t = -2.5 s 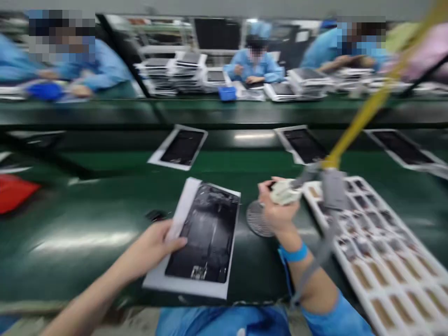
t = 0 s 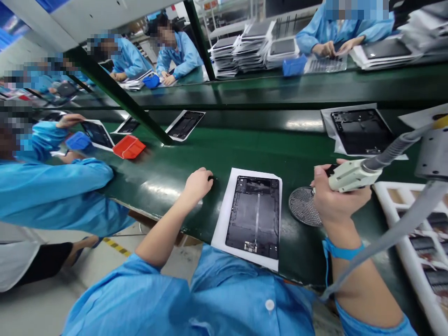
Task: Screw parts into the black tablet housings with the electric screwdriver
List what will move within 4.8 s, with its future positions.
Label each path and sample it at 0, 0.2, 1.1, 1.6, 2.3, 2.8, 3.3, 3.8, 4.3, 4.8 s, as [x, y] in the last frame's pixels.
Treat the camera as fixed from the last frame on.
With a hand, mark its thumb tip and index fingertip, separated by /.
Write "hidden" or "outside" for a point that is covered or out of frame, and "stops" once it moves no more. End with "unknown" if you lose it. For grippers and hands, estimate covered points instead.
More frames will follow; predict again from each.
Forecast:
pale green electric screwdriver: [352, 176] [350, 179] hidden hidden [357, 180] [339, 174] [336, 156] [308, 154] [331, 159] [345, 175]
small black speaker module with wires: [211, 177] [208, 176] [231, 172] [270, 183] [275, 182] stops
left hand: [211, 179]/[212, 178] [209, 178]/[208, 175] [221, 173]/[223, 171] [273, 180]/[272, 183] [276, 178]/[273, 182] [277, 178]/[275, 182] [277, 178]/[278, 181] stops

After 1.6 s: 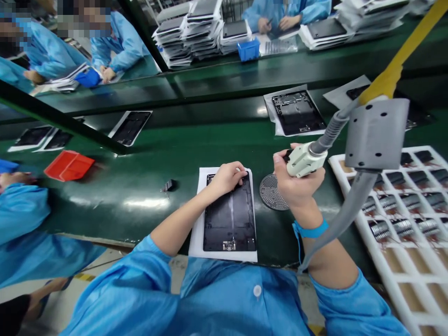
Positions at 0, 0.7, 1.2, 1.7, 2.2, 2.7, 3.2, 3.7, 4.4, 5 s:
pale green electric screwdriver: hidden [311, 162] [295, 159] [288, 143] [266, 144] [286, 147] [300, 159] [296, 160] [264, 142] [261, 144]
left hand: [244, 173]/[244, 176] [247, 170]/[246, 175] [249, 170]/[247, 174] [249, 170]/[250, 173] [250, 170]/[251, 172] [249, 170]/[250, 173] [250, 172]/[250, 172] [249, 171]/[251, 172] [248, 170]/[252, 172] [241, 163]/[248, 162]

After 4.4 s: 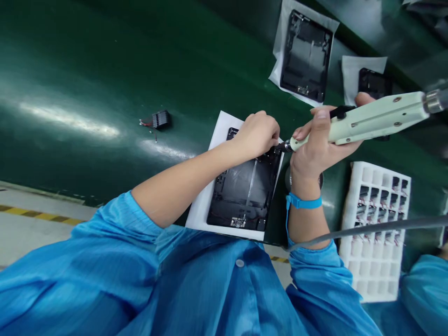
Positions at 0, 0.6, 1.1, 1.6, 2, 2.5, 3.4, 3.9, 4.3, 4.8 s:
pale green electric screwdriver: [364, 122] [355, 123] [407, 182] [389, 174] outside [372, 173] [384, 172] [379, 168] [378, 167] [382, 168]
black tablet housing on white sheet: [245, 181] [245, 181] [245, 181] [250, 175] outside outside stops
black tablet housing on white sheet: [306, 56] [306, 56] [306, 56] [306, 56] [306, 56] [306, 56] [255, 174] [242, 185] stops
small black speaker module with wires: hidden hidden hidden hidden hidden hidden hidden [161, 116] [163, 114] [264, 149]
left hand: [272, 141]/[274, 144] [272, 129]/[280, 131] [212, 169]/[203, 162] [225, 172]/[212, 134] outside [222, 26]/[215, 24] [229, 182]/[216, 141] [161, 119]/[166, 120] [185, 116]/[179, 118] [268, 142]/[266, 149]
right hand: [325, 112]/[357, 97] [315, 113]/[355, 92] [384, 156]/[410, 152] [369, 165]/[398, 161] [414, 170]/[422, 158] [346, 156]/[346, 152] [354, 156]/[360, 149] [349, 158]/[359, 148] [347, 155]/[356, 147] [350, 155]/[363, 147]

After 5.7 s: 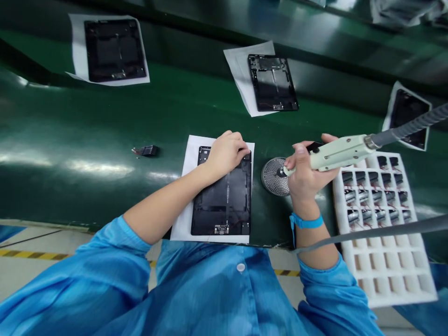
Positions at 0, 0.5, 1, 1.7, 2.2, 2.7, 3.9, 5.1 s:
pale green electric screwdriver: [335, 155] [335, 156] [333, 156] [300, 120] [291, 120] hidden [332, 156] [282, 121]
right hand: [300, 145]/[319, 138] [299, 146]/[317, 139] [297, 147]/[318, 140] [265, 117]/[291, 104] [256, 120]/[280, 105] unknown

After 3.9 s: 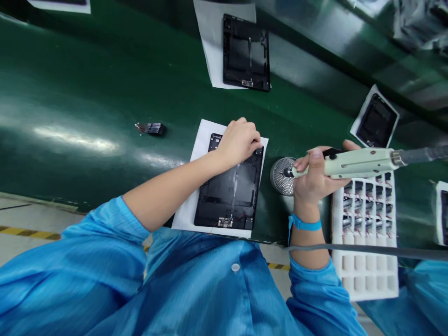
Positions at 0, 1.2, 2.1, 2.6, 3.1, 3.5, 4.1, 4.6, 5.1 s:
pale green electric screwdriver: [351, 164] [309, 121] [354, 173] [375, 179] [362, 178] [362, 169] [388, 173] [443, 204] outside
black tablet housing on white sheet: [230, 184] [230, 184] [231, 190] outside outside stops
black tablet housing on white sheet: [246, 53] [246, 53] [246, 53] [246, 53] [219, 10] [227, 27] [237, 181] [238, 177] [238, 177]
left hand: [259, 144]/[257, 147] [257, 143]/[257, 147] [206, 194]/[197, 180] outside [173, 53]/[162, 49] [195, 44]/[188, 39] [203, 186]/[199, 174] [331, 220]/[290, 205] [253, 179]/[240, 180]
right hand: [317, 152]/[344, 146] [283, 111]/[303, 104] [323, 155]/[347, 151] [343, 155]/[365, 153] [334, 154]/[353, 153] [340, 150]/[346, 148] [351, 159]/[369, 147] [414, 193]/[412, 173] [399, 177]/[405, 156]

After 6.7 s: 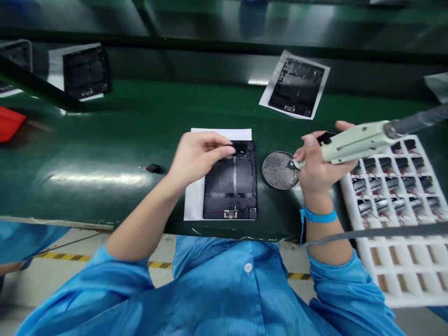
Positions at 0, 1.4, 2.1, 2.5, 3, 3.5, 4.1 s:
pale green electric screwdriver: [350, 145] [297, 106] [296, 103] [327, 126] [321, 129] [320, 98] [290, 101]
small black speaker module with wires: [232, 147] [256, 149] stops
left hand: [232, 149]/[230, 149] [254, 140]/[256, 144] [253, 140]/[256, 144] [256, 140]/[255, 145] [256, 140]/[256, 144] [256, 140]/[255, 143] [252, 139]/[257, 142]
right hand: [309, 138]/[330, 128] [265, 105]/[290, 90] [267, 105]/[292, 87] [291, 123]/[316, 113] [284, 127]/[308, 115] [282, 101]/[308, 83] [258, 105]/[279, 89]

